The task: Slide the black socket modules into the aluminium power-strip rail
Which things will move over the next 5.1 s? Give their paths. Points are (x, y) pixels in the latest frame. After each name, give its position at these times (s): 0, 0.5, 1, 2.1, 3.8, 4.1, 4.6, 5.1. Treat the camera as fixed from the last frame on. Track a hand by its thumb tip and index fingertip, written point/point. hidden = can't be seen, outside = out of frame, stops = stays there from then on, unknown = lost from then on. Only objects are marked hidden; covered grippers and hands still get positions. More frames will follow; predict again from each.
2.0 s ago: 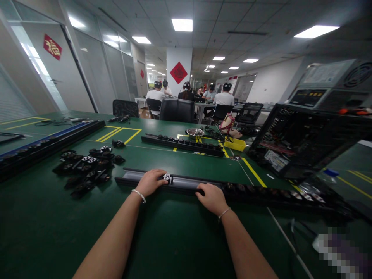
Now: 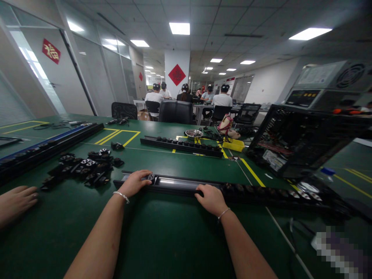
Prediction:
black socket module: (152, 178) (148, 178) (143, 178) (138, 177) hidden (117, 176) (112, 176) (103, 176)
left hand: (151, 181)/(155, 175) (147, 180)/(149, 174) (142, 179)/(146, 173) (140, 179)/(137, 175) unknown

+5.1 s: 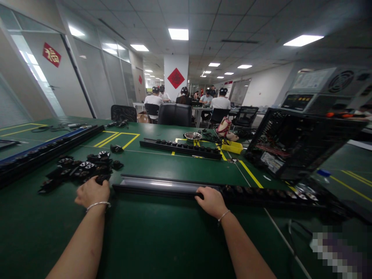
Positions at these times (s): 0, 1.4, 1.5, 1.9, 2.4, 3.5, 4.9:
black socket module: (102, 179) (113, 179) stops
black socket module: (228, 189) (229, 187) (228, 188) (227, 188) (224, 187) (215, 187) (207, 186)
left hand: (106, 180)/(98, 178) (170, 190)/(171, 180) (172, 192)/(173, 181) (174, 191)/(171, 179) stops
right hand: (197, 196)/(197, 196) (229, 190)/(227, 181) (231, 191)/(226, 183) (230, 191)/(225, 186) (225, 191)/(221, 186) (216, 191)/(211, 184) (208, 190)/(204, 183)

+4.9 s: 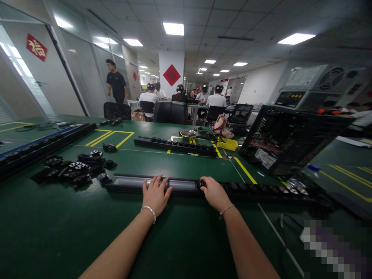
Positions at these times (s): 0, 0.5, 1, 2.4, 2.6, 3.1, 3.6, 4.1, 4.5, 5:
black socket module: (202, 184) (196, 183) (193, 183) (189, 183) (187, 183) (184, 184) (181, 183) (179, 183) (178, 183) (175, 182)
right hand: (203, 187)/(199, 181) (198, 187)/(194, 180) (194, 187)/(192, 179) (193, 185)/(191, 182) (192, 185)/(190, 185) (190, 188)/(186, 185) (187, 189)/(183, 185) (185, 191)/(182, 184) (184, 193)/(181, 184) (180, 198)/(178, 185)

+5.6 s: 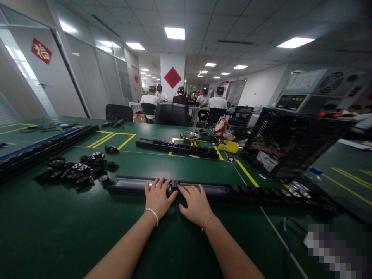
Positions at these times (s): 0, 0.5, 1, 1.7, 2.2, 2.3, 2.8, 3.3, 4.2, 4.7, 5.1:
black socket module: (174, 184) (171, 184) (169, 184) (167, 183) (163, 183) (163, 183) (157, 182) (153, 182) (143, 183) (138, 183) (137, 183)
left hand: (174, 191)/(170, 180) (174, 188)/(169, 181) (171, 186)/(168, 181) (169, 186)/(166, 181) (165, 185)/(163, 180) (165, 185)/(162, 180) (160, 185)/(157, 179) (154, 184)/(152, 179) (144, 182)/(143, 177) (140, 182)/(139, 177) (139, 182)/(138, 177)
right hand: (180, 205)/(178, 187) (177, 204)/(175, 188) (179, 204)/(176, 186) (179, 204)/(176, 188) (180, 203)/(177, 189) (181, 203)/(177, 189) (185, 198)/(180, 191) stops

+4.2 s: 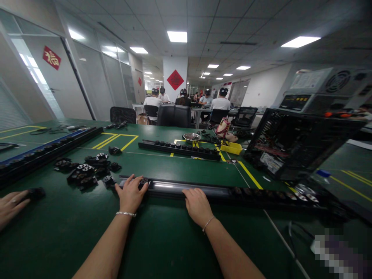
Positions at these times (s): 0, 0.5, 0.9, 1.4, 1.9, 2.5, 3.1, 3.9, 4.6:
black socket module: (144, 184) (139, 183) (138, 183) (137, 182) (135, 183) (127, 181) (121, 182) (113, 181) (104, 180)
left hand: (145, 183)/(144, 178) (142, 183)/(140, 178) (140, 183)/(139, 178) (140, 182)/(138, 178) (138, 182)/(134, 182) (130, 182)/(126, 181) (126, 181)/(122, 179) (119, 179)/(115, 178) (109, 178)/(104, 178)

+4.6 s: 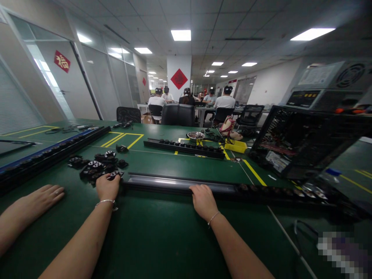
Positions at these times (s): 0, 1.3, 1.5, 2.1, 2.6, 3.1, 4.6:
black socket module: (244, 188) (244, 188) (244, 188) (243, 187) (241, 187) (236, 186) (221, 185)
left hand: (118, 174)/(113, 174) (119, 174)/(110, 172) (130, 173)/(124, 169) (176, 191)/(176, 181) (176, 192)/(176, 182) (175, 191)/(176, 186) (175, 191)/(176, 187)
right hand: (194, 194)/(189, 191) (191, 196)/(189, 190) (202, 185)/(200, 183) (241, 187)/(244, 189) (240, 188)/(241, 188) (235, 188)/(236, 189) (219, 186)/(222, 186)

